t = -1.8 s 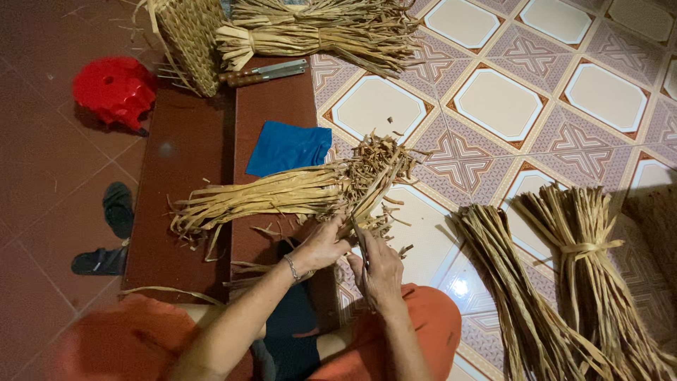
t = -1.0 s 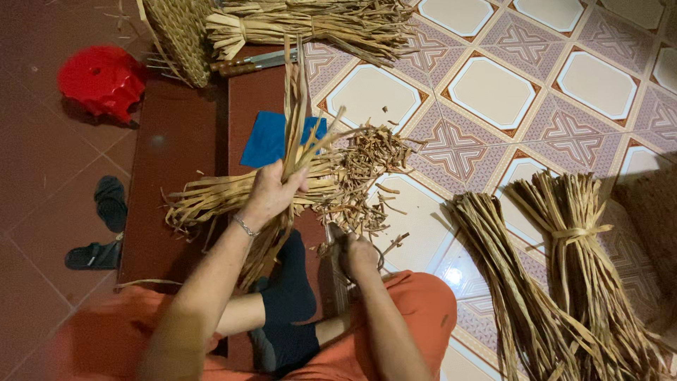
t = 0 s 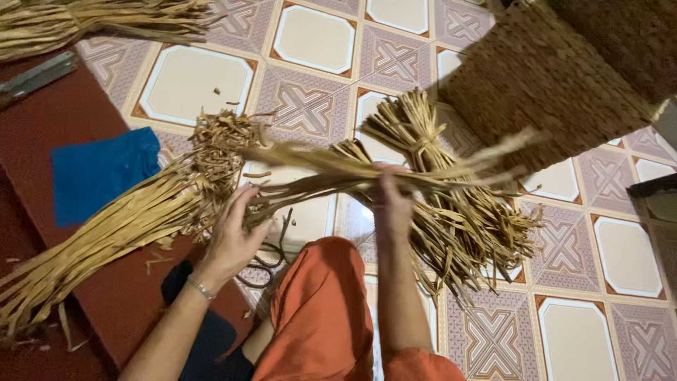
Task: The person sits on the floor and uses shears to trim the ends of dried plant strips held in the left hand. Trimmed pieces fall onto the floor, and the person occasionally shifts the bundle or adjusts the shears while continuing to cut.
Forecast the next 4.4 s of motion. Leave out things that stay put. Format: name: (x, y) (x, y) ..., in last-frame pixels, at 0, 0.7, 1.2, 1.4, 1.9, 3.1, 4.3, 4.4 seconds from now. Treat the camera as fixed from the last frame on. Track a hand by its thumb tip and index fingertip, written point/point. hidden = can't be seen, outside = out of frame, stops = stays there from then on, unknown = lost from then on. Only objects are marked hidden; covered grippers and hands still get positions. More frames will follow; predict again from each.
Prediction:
black metal shears: (254, 265) (254, 265) (254, 265) (254, 265) (254, 265) (253, 260) (264, 238) (263, 238)
handful of dried plant strips: (386, 180) (394, 221) (382, 232) (382, 228) (391, 218) hidden hidden hidden
handful of dried plant strips: hidden hidden hidden hidden hidden (154, 259) (189, 253) (189, 253)
left hand: (273, 223)/(256, 186) (259, 247)/(254, 227) (249, 256)/(245, 237) (236, 260)/(234, 240) (241, 258)/(240, 243) (177, 228)/(174, 230) (218, 234)/(221, 240) (219, 237)/(221, 240)
right hand: (387, 177)/(381, 175) (417, 235)/(413, 235) (360, 243)/(386, 197) (362, 237)/(385, 188) (376, 214)/(391, 181) (268, 249)/(266, 239) (270, 230)/(260, 234) (272, 227)/(262, 233)

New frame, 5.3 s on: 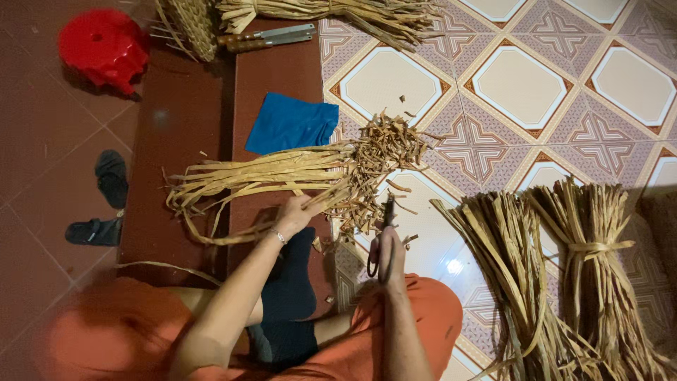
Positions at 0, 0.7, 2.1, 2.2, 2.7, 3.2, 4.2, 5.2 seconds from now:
black metal shears: (384, 237) (371, 243) (397, 243) (393, 242) (378, 241) (373, 245) (391, 231) hidden
handful of dried plant strips: (291, 216) (310, 221) (283, 195) (286, 194) (298, 203) (312, 223) (306, 187) (315, 167)
left hand: (325, 204)/(316, 211) (343, 219)/(337, 221) (315, 176)/(305, 172) (319, 179)/(310, 174) (333, 191)/(321, 196) (345, 220)/(332, 218) (328, 175)/(328, 171) (339, 152)/(341, 148)
right hand: (390, 229)/(375, 227) (373, 233)/(361, 237) (422, 228)/(391, 223) (416, 227)/(387, 226) (390, 228)/(371, 226) (375, 234)/(362, 242) (385, 208)/(376, 217) (372, 194)/(365, 198)

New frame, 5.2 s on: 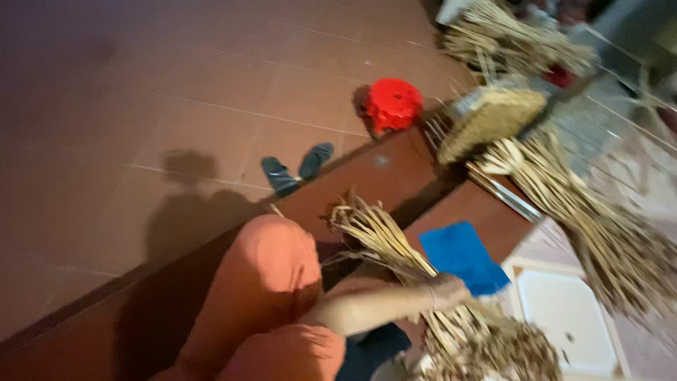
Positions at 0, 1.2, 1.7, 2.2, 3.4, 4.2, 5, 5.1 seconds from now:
handful of dried plant strips: (436, 294) (396, 329) (396, 324) (396, 334) (399, 290) (402, 331) (398, 331) (394, 329)
left hand: (468, 308)/(471, 307) (417, 362)/(411, 354) (420, 353)/(411, 346) (419, 363)/(405, 355) (423, 304)/(425, 295) (427, 360)/(418, 350) (422, 364)/(417, 347) (416, 359)/(406, 346)
right hand: (459, 369)/(446, 362) outside outside outside outside outside outside outside

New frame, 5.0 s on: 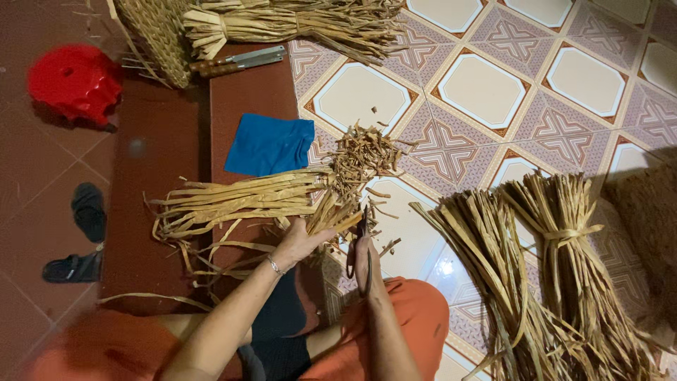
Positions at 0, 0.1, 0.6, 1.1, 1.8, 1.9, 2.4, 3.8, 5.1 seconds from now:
black metal shears: (362, 246) (365, 246) (373, 248) (361, 248) (360, 249) (360, 247) (351, 251) (380, 249) (372, 227)
handful of dried plant strips: (303, 235) (301, 236) (281, 213) (286, 212) (305, 234) (305, 235) (304, 234) (257, 215) (307, 203)
left hand: (334, 232)/(324, 225) (330, 233)/(321, 233) (305, 208)/(303, 199) (310, 207)/(302, 206) (331, 233)/(319, 230) (332, 233)/(323, 227) (328, 231)/(314, 230) (276, 206)/(272, 205) (337, 198)/(333, 193)
right hand: (366, 236)/(352, 240) (374, 235)/(354, 239) (388, 232)/(363, 232) (366, 235)/(352, 246) (362, 237)/(352, 247) (362, 238)/(353, 247) (360, 240)/(345, 237) (386, 231)/(371, 238) (377, 224)/(364, 209)

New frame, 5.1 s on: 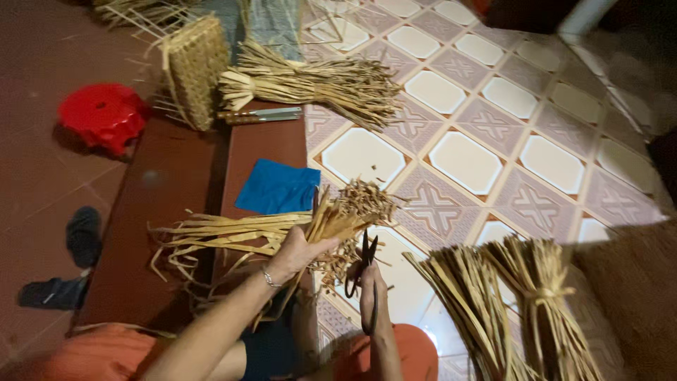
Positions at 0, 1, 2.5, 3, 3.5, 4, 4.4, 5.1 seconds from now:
black metal shears: (366, 273) (366, 278) (381, 306) (373, 308) (387, 297) (382, 301) (383, 305) (405, 307)
handful of dried plant strips: (307, 243) (290, 242) (264, 256) (303, 259) (322, 271) (321, 269) (321, 273) (304, 261)
left hand: (336, 242)/(332, 237) (326, 250)/(323, 236) (284, 263)/(280, 252) (332, 257)/(324, 251) (353, 270)/(349, 268) (353, 266)/(347, 267) (353, 271)/(350, 267) (333, 259)/(329, 251)
right hand: (372, 269)/(359, 255) (369, 275)/(358, 251) (388, 289)/(372, 290) (380, 294)/(363, 299) (387, 291)/(382, 277) (389, 296)/(374, 278) (388, 299)/(372, 293) (425, 292)/(395, 286)

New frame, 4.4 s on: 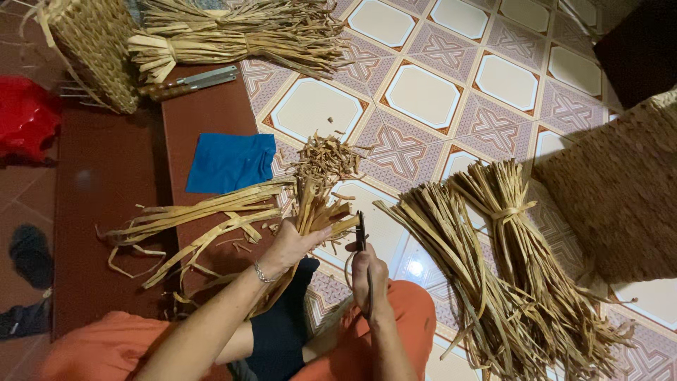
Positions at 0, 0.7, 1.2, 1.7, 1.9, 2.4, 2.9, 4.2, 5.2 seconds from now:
black metal shears: (363, 256) (385, 253) (387, 258) (373, 255) (361, 249) (376, 248) (389, 246) (372, 242) (338, 248)
handful of dried plant strips: (296, 239) (277, 232) (233, 232) (257, 223) (292, 223) (317, 230) (314, 227) (306, 221) (297, 172)
left hand: (328, 230)/(325, 227) (305, 223)/(300, 216) (257, 231)/(252, 221) (288, 213)/(276, 211) (318, 210)/(316, 212) (345, 223)/(344, 227) (342, 221)/(342, 218) (336, 219)/(334, 211) (320, 150)/(320, 159)
right hand: (366, 250)/(350, 247) (402, 235)/(373, 236) (397, 238)/(376, 243) (381, 240)/(364, 241) (363, 241)/(352, 231) (376, 239)/(372, 222) (393, 240)/(376, 228) (372, 239)/(366, 226) (329, 241)/(335, 228)

